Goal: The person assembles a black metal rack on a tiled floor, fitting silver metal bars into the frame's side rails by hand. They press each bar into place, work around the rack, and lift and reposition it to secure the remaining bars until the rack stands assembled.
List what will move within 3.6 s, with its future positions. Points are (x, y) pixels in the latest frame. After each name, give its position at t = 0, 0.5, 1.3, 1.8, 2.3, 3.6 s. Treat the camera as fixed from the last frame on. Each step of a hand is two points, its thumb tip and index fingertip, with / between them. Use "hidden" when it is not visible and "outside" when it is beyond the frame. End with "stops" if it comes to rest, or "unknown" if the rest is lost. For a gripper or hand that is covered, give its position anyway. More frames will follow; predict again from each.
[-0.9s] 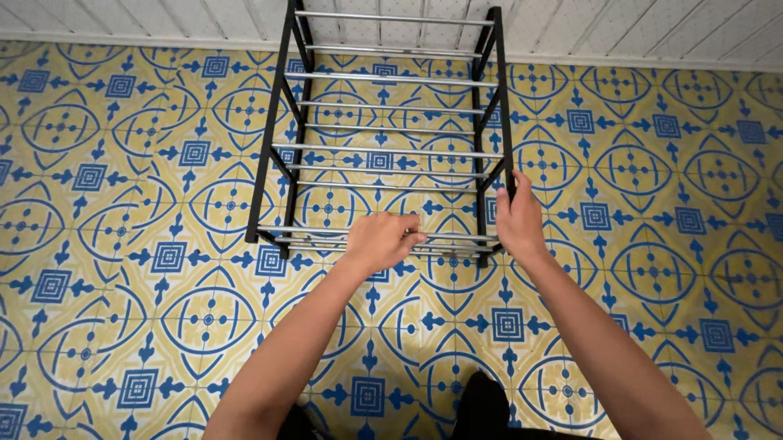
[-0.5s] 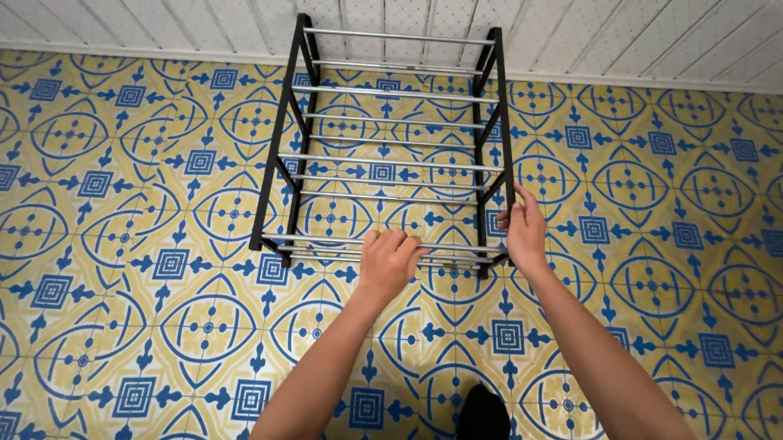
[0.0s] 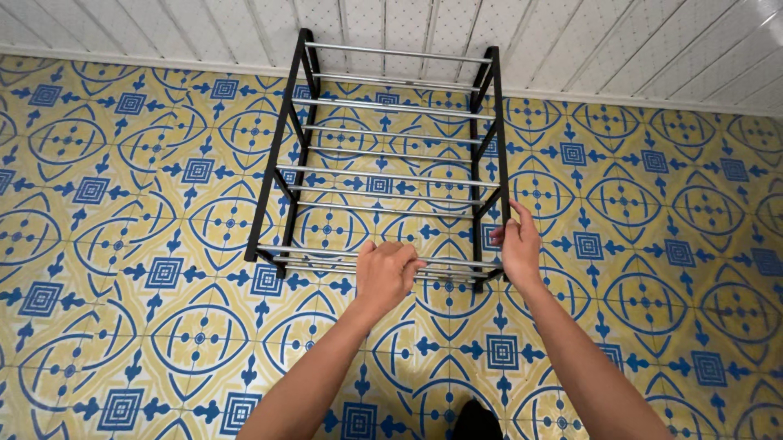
silver metal bar: (387, 176) (387, 176) (381, 181) (377, 186) (380, 179) (401, 194)
left hand: (425, 259)/(411, 265) (427, 260)/(412, 259) (396, 185)/(387, 184) (396, 189)/(382, 189) (397, 181)/(389, 181) (313, 182)/(279, 157)
right hand: (512, 220)/(510, 201) (511, 219)/(508, 200) (502, 199)/(512, 182) (499, 201)/(508, 178) (503, 199)/(511, 177) (479, 193)/(519, 155)

